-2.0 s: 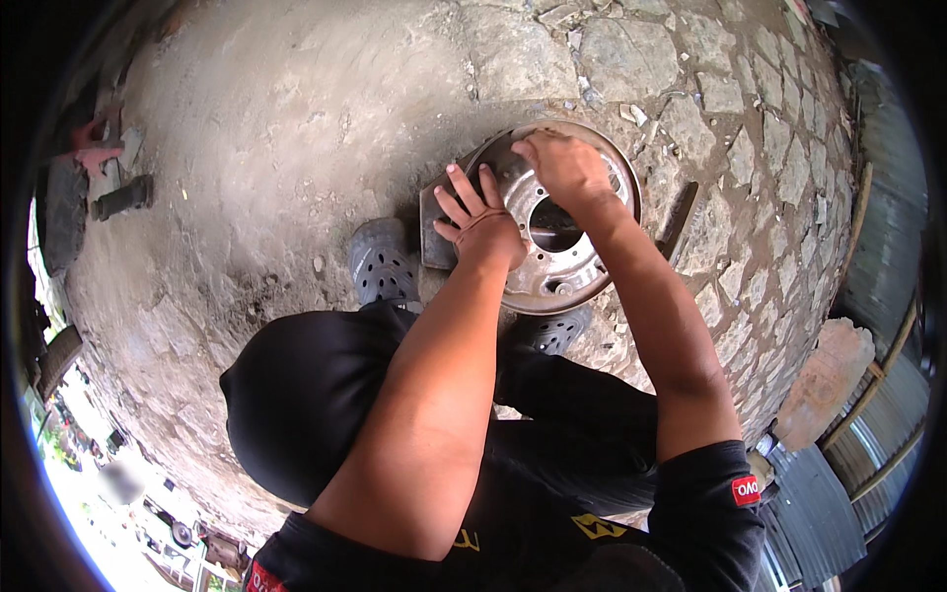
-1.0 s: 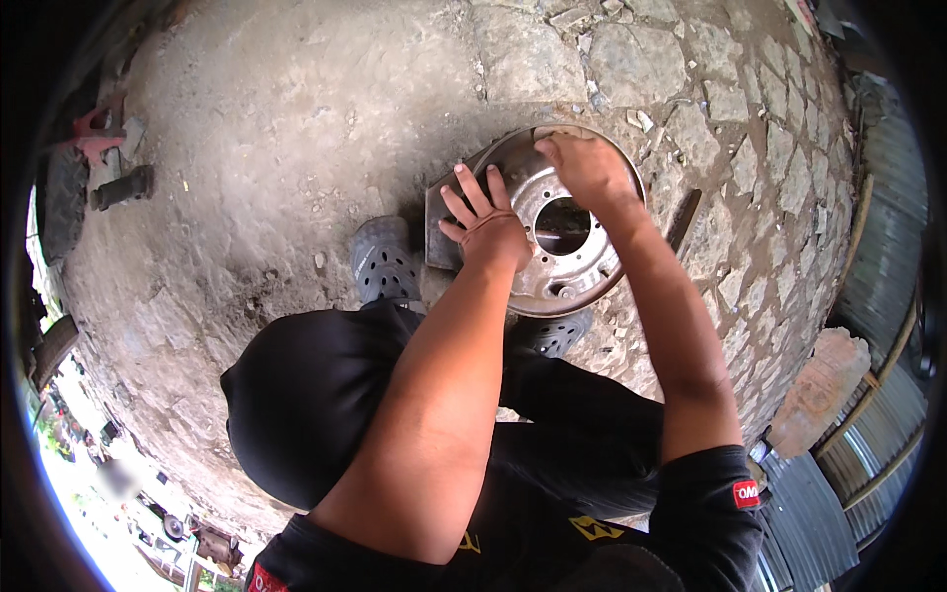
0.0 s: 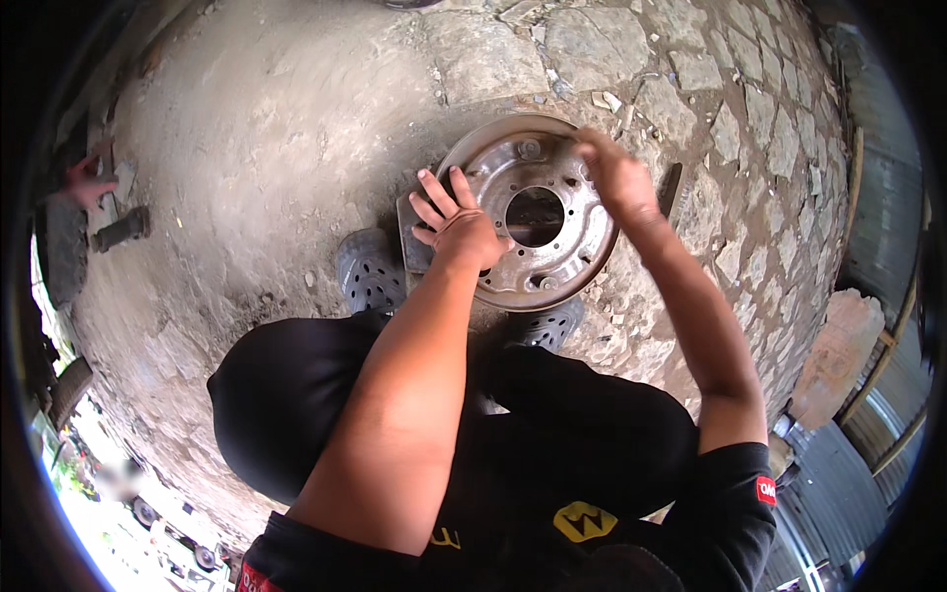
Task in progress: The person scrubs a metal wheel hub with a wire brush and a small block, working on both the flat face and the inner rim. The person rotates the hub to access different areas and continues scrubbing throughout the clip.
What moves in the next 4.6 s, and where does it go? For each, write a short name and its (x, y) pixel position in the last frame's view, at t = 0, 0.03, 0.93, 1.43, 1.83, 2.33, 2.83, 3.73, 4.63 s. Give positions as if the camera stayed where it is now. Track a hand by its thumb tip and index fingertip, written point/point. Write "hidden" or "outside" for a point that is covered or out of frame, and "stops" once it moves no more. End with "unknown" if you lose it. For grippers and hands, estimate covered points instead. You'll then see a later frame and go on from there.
small brown sandpaper piece: (580, 139) (574, 140) (560, 124) (546, 121) (547, 120) (552, 122) (559, 131) stops
right hand: (579, 145)/(578, 132) (568, 152)/(570, 132) (527, 172)/(541, 125) (538, 166)/(536, 125) (541, 167)/(534, 127) (541, 165)/(541, 124) (537, 172)/(539, 131) (528, 182)/(539, 142) (526, 178)/(544, 136)

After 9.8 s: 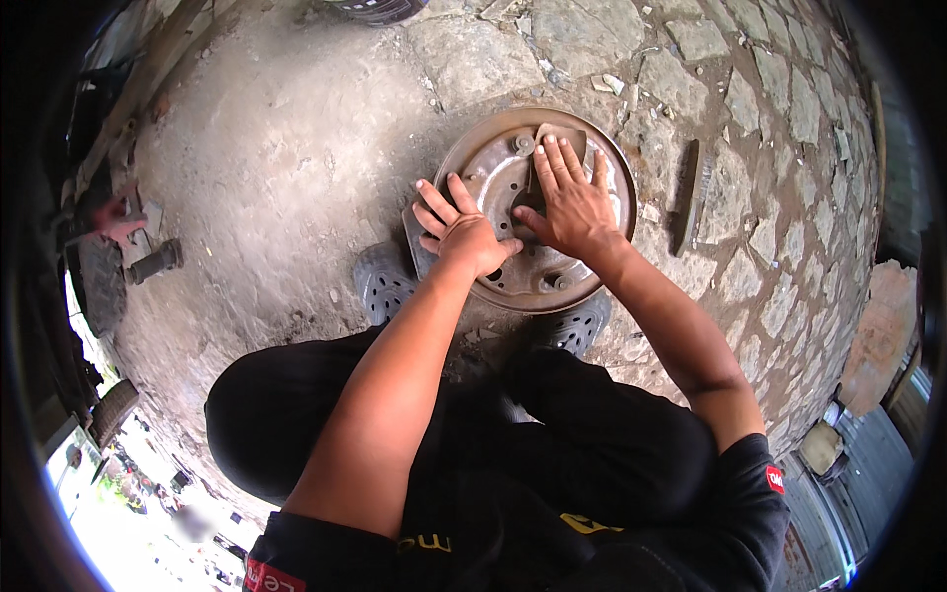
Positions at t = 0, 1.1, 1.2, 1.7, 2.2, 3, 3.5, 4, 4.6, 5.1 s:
small brown sandpaper piece: (562, 136) (548, 121) (551, 120) (553, 120) (557, 130) (559, 127) (564, 131) (563, 133) (556, 150) (553, 164)
right hand: (523, 205)/(542, 144) (544, 169)/(537, 126) (545, 173)/(538, 130) (543, 174)/(540, 130) (535, 180)/(539, 138) (551, 162)/(552, 133) (547, 178)/(553, 146) (532, 181)/(538, 142) (538, 187)/(540, 150) (550, 178)/(552, 155)

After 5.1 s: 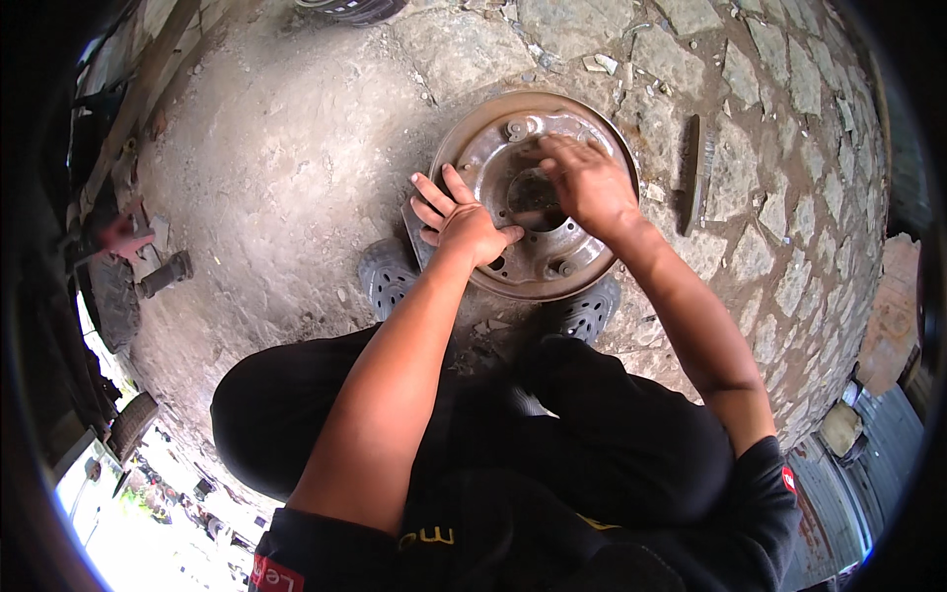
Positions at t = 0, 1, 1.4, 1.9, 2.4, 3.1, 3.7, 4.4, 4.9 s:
round rusty metal hub plate: (534, 195) (552, 186) (551, 205) (496, 212) (503, 222) (515, 228) (512, 223) (512, 225) (527, 228)
small brown sandpaper piece: (550, 149) (649, 202) (761, 154) (576, 119) (524, 111) (541, 112) (539, 104) (542, 110) (577, 105)
left hand: (521, 232)/(438, 168) (507, 121)/(507, 141) (534, 125)/(515, 164) (491, 127)/(480, 162) (474, 152)/(481, 154) (536, 233)/(502, 178) (497, 271)/(480, 186) (488, 275)/(472, 190) (490, 277)/(474, 183)
right hand: (548, 163)/(548, 141) (678, 201)/(655, 193) (792, 158)/(765, 131) (598, 167)/(593, 115) (532, 177)/(514, 107) (544, 174)/(532, 101) (538, 172)/(533, 104) (538, 176)/(545, 109) (560, 173)/(572, 106)

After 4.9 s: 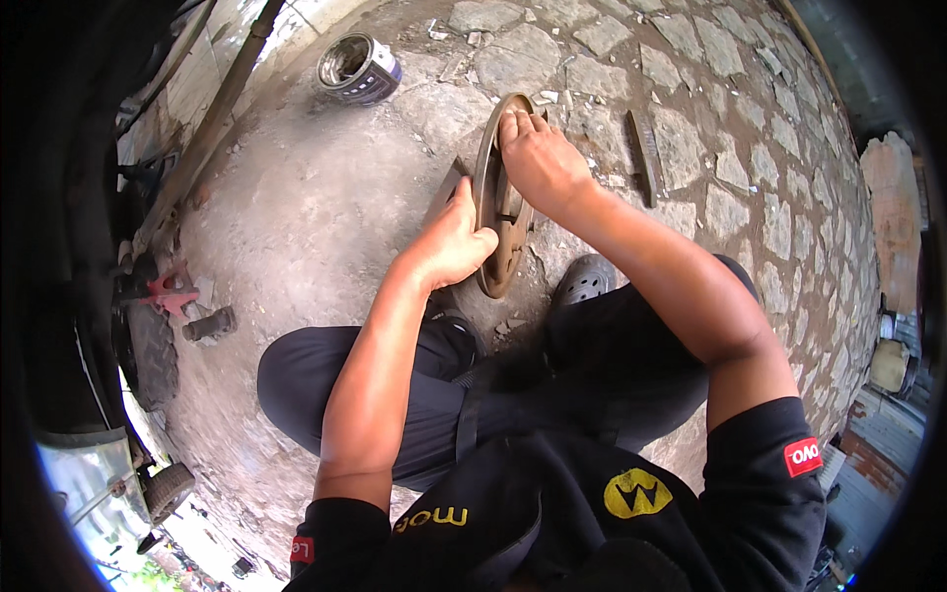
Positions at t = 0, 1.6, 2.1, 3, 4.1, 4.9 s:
small brown sandpaper piece: (512, 111) (526, 134) (525, 124) (523, 121) (534, 119) (530, 116)
right hand: (515, 156)/(510, 114) (530, 175)/(529, 129) (528, 165)/(526, 121) (540, 164)/(524, 117) (541, 153)/(535, 117) (535, 157)/(530, 119)

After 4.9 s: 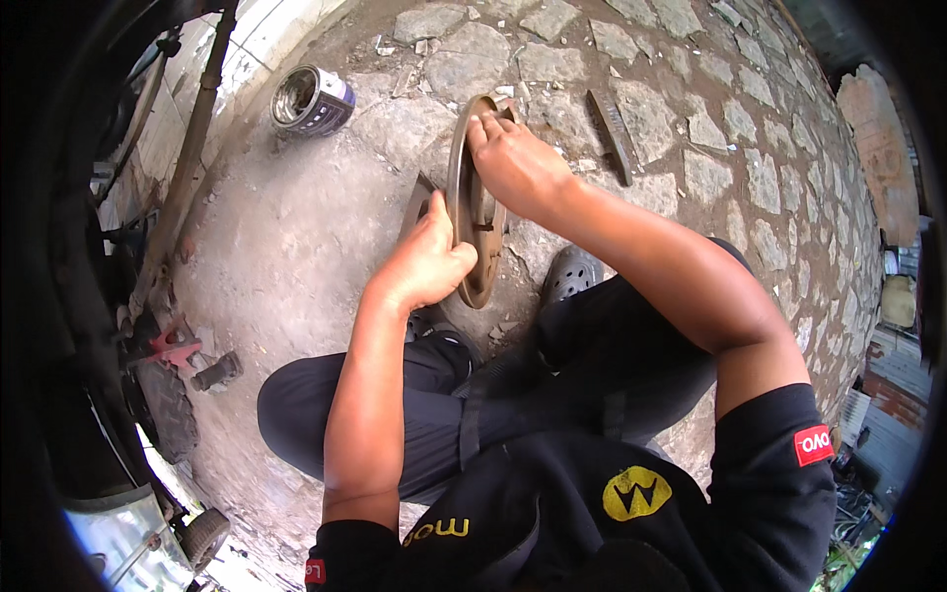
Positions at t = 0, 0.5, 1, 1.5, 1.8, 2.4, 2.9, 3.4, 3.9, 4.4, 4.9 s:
right hand: (491, 160)/(481, 122) (511, 148)/(486, 112) (485, 140)/(486, 113) (489, 164)/(479, 126) (483, 167)/(489, 129) (492, 168)/(484, 117) (500, 161)/(487, 117) (501, 165)/(490, 121) (496, 167)/(488, 122) (505, 163)/(495, 123) (508, 150)/(497, 116)

